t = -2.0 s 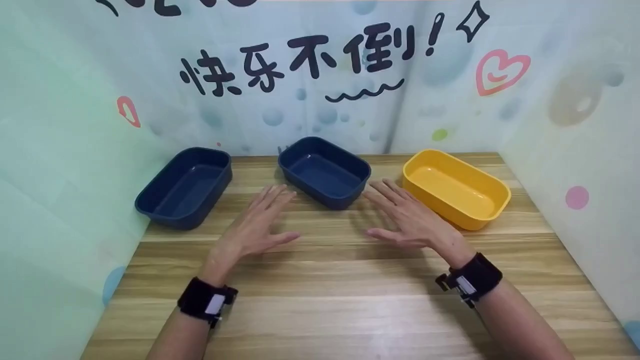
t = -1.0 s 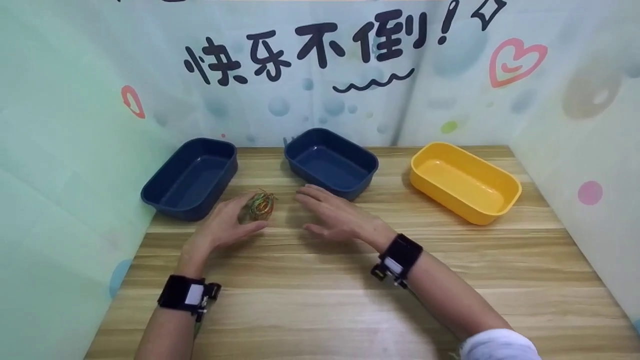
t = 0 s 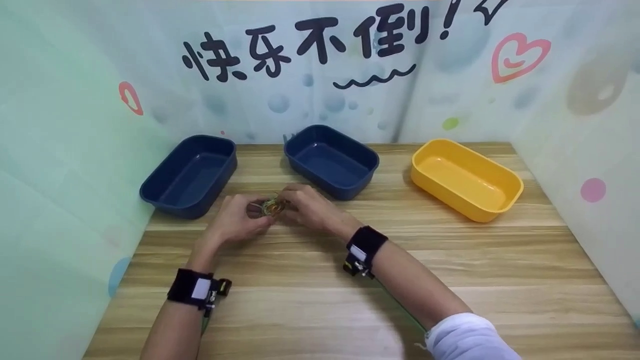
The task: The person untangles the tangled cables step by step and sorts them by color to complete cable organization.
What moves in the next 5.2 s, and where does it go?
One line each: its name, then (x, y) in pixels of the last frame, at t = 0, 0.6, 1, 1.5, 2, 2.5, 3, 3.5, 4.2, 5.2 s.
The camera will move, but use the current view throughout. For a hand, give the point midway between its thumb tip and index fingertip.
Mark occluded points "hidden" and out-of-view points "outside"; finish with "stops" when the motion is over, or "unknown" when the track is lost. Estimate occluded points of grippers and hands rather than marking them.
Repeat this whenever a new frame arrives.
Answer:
tangled bundle of colored wires: (271, 207) (318, 207) (346, 190) (354, 172) (357, 170) (360, 170) (358, 172) (355, 178) (355, 178) (343, 175)
left hand: (271, 202) (313, 202) (339, 187) (348, 165) (347, 164) (347, 167) (351, 157) (358, 166) (357, 167) (349, 169)
right hand: (277, 202) (327, 204) (355, 189) (361, 176) (365, 176) (378, 152) (374, 160) (367, 166) (380, 171) (399, 160)

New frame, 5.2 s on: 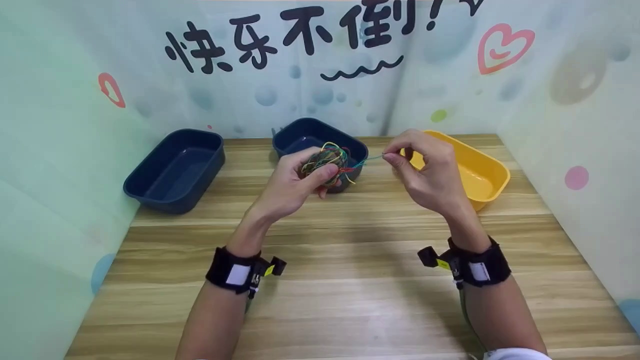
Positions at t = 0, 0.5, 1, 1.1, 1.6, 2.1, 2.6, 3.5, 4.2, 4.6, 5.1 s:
tangled bundle of colored wires: (328, 165) (306, 149) (303, 147) (305, 148) (310, 152) (322, 160) (325, 173) (310, 160) (285, 150) (277, 148) (285, 150)
thin green wire: (368, 159) (366, 153) (365, 147) (363, 148) (358, 142) (354, 167) (358, 170) (364, 154) (384, 143) (417, 116) (454, 149)
left hand: (334, 159) (313, 143) (309, 138) (310, 139) (317, 143) (329, 149) (336, 161) (319, 144) (295, 134) (287, 129) (294, 133)

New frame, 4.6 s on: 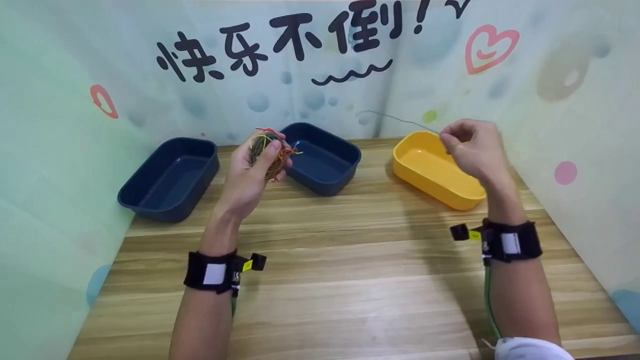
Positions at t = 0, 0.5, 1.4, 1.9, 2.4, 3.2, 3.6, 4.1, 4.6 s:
tangled bundle of colored wires: (269, 154) (277, 156) (282, 158) (285, 159) (291, 162) (304, 168) stops
thin green wire: (403, 120) (443, 150) (417, 165) (411, 157) stops
thin green wire: hidden hidden hidden hidden hidden (332, 174) (338, 167) (343, 161) (347, 159)
left hand: (278, 136) (286, 139) (291, 141) (291, 141) (299, 142) (313, 152) (308, 148) stops
right hand: (441, 130) (476, 148) (438, 169) (434, 137) (371, 141) (335, 162) (345, 158) (356, 149) (360, 147)

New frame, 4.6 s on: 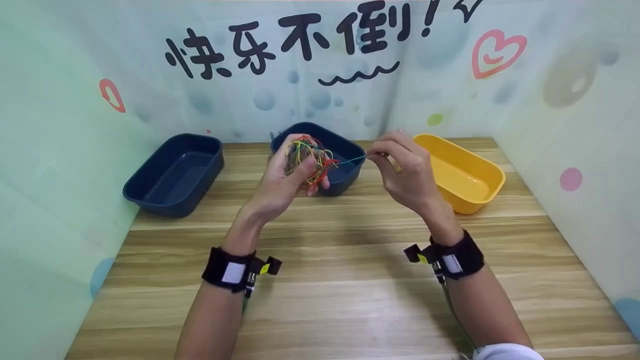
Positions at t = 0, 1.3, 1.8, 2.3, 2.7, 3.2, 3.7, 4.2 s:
thin green wire: (353, 159) (359, 154) (367, 149) (365, 147) (363, 145) (350, 154) (345, 161) (347, 167)
right hand: (366, 148) (385, 139) (404, 128) unknown

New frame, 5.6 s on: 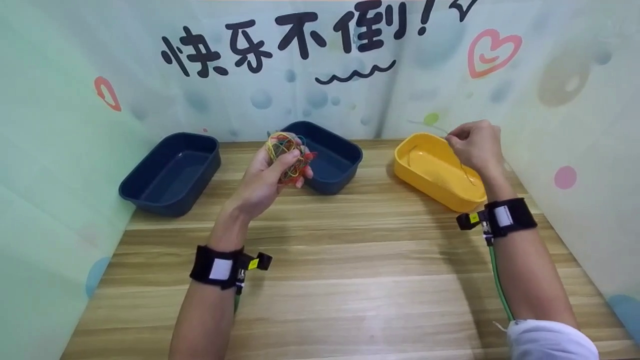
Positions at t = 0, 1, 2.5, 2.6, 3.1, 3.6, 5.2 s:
tangled bundle of colored wires: (288, 158) (292, 161) (306, 169) (305, 168) (301, 166) (300, 166) (269, 158)
thin green wire: (449, 140) (451, 185) (465, 185) stops
thin red wire: hidden hidden (329, 173) (331, 174) (334, 167) (339, 170) (354, 155)
left hand: (295, 141) (298, 141) (317, 156) (318, 158) (315, 156) (315, 158) (288, 151)
right hand: (443, 130) (433, 142) (336, 167) (336, 168) (343, 160) (351, 150) (373, 153)

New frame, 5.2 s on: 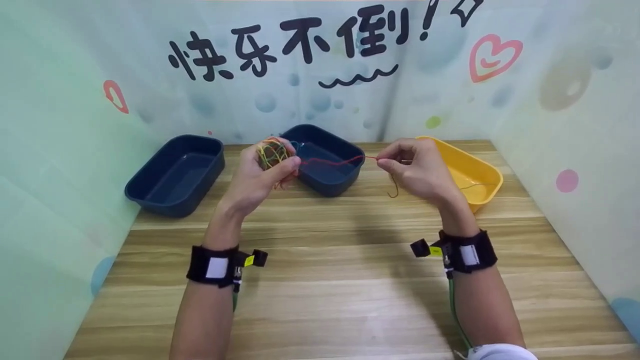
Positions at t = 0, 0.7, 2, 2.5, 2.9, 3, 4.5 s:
tangled bundle of colored wires: (274, 159) (254, 150) (282, 162) (296, 162) (304, 167) (304, 168) (287, 162)
thin red wire: (357, 157) (339, 134) hidden hidden hidden hidden hidden
thin red wire: hidden hidden (304, 162) (321, 163) (327, 169) (328, 170) (333, 169)
left hand: (292, 152) (267, 135) (282, 136) (295, 138) (303, 141) (303, 142) (292, 141)
right hand: (376, 155) (345, 133) (321, 151) (334, 159) (330, 166) (331, 166) (359, 164)

